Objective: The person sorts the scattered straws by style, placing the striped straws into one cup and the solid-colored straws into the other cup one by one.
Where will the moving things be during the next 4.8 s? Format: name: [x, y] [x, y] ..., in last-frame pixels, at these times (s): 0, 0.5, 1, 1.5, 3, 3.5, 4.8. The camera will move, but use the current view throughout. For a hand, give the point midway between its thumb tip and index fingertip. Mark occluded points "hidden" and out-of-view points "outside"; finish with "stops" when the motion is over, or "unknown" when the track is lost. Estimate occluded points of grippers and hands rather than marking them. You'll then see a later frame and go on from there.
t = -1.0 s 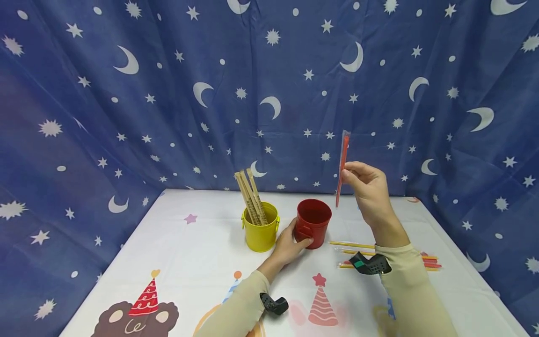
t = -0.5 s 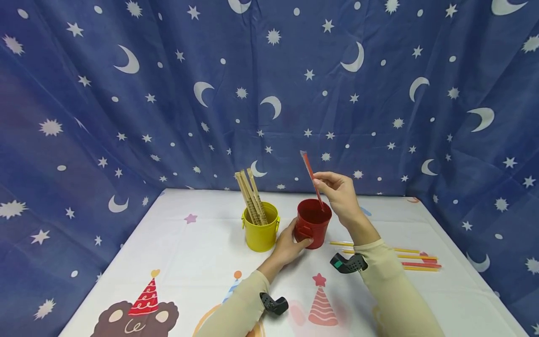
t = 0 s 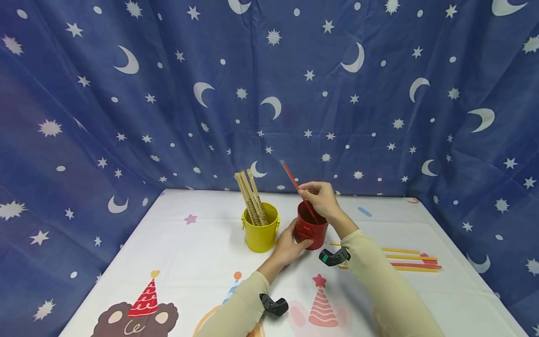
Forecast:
yellow wrapped straw: [386, 249] [386, 249] [386, 249] [386, 249] [372, 248] [373, 241] [371, 206]
right hand: [298, 190] [309, 191] [330, 204] [349, 219] [362, 247] [368, 240] [370, 206]

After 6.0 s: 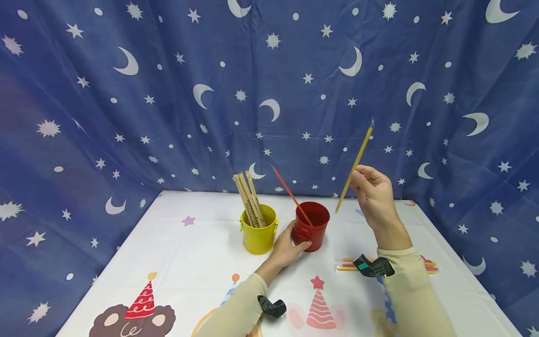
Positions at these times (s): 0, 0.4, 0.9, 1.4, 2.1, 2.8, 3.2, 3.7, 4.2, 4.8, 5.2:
yellow wrapped straw: [355, 167] [324, 174] [300, 192] [293, 196] stops
yellow wrapped straw: [350, 259] [350, 259] [350, 259] [350, 259] [350, 259] [350, 259] [382, 261] [383, 259] [373, 237] [374, 202] [358, 173]
right hand: [353, 171] [323, 173] [300, 192] [296, 195] [330, 207] [364, 255] [369, 261] [369, 259] [366, 235] [371, 198] [356, 169]

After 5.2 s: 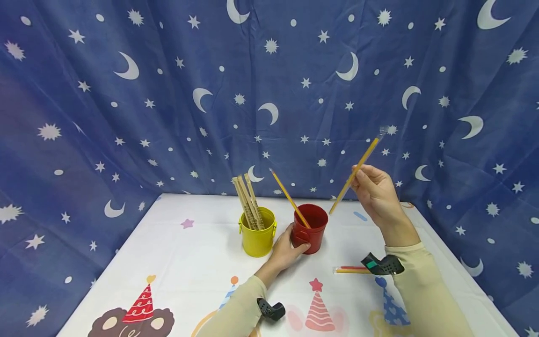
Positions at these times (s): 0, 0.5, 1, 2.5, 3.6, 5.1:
yellow wrapped straw: [355, 174] [320, 177] [296, 193] hidden hidden hidden
red wrapped straw: [362, 268] [362, 268] [362, 268] [362, 268] [362, 268] [372, 249]
yellow wrapped straw: [364, 271] [364, 271] [364, 271] [364, 271] [364, 271] [377, 255]
right hand: [353, 171] [320, 172] [295, 193] [300, 200] [366, 262] [368, 244]

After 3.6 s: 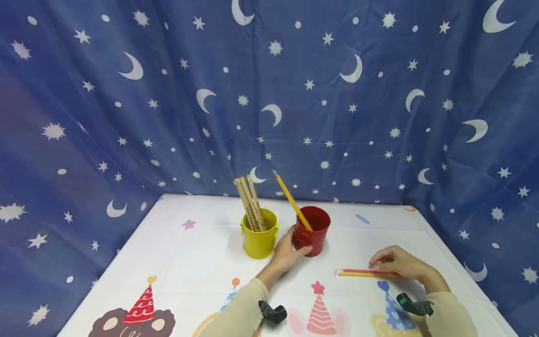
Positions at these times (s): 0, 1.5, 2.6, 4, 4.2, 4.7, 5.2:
red wrapped straw: [384, 271] [380, 251] [372, 223] [334, 172] [329, 170] [313, 185] [296, 197]
yellow wrapped straw: [384, 275] [382, 258] [372, 274] stops
right hand: [368, 265] [371, 247] [364, 217] [332, 169] [327, 167] [312, 178] [296, 198]

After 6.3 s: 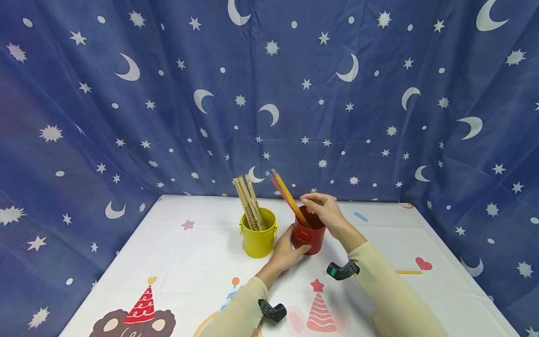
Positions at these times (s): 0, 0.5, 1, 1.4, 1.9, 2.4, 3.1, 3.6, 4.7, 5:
yellow wrapped straw: [399, 272] [399, 272] [399, 272] [399, 272] [399, 272] [370, 270] [372, 271] [370, 269] [372, 251] [375, 238]
right hand: [300, 200] [328, 216] [346, 237] [353, 251] [352, 261] [350, 270] [350, 271] [350, 270] [351, 243] [362, 224]

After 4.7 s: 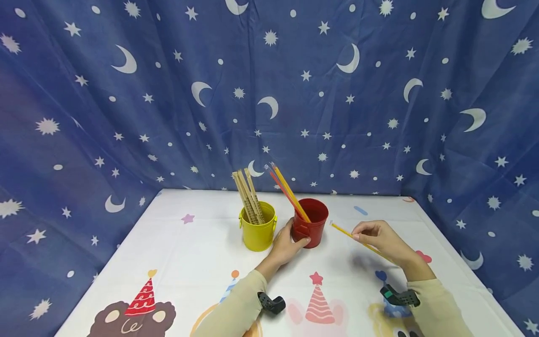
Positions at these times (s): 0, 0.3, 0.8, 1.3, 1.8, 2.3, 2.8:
yellow wrapped straw: [365, 244] [366, 229] [354, 193] [318, 178] [298, 190] [291, 193] [291, 193]
right hand: [351, 237] [361, 218] [355, 184] [321, 168] [294, 184] [285, 194] [285, 192]

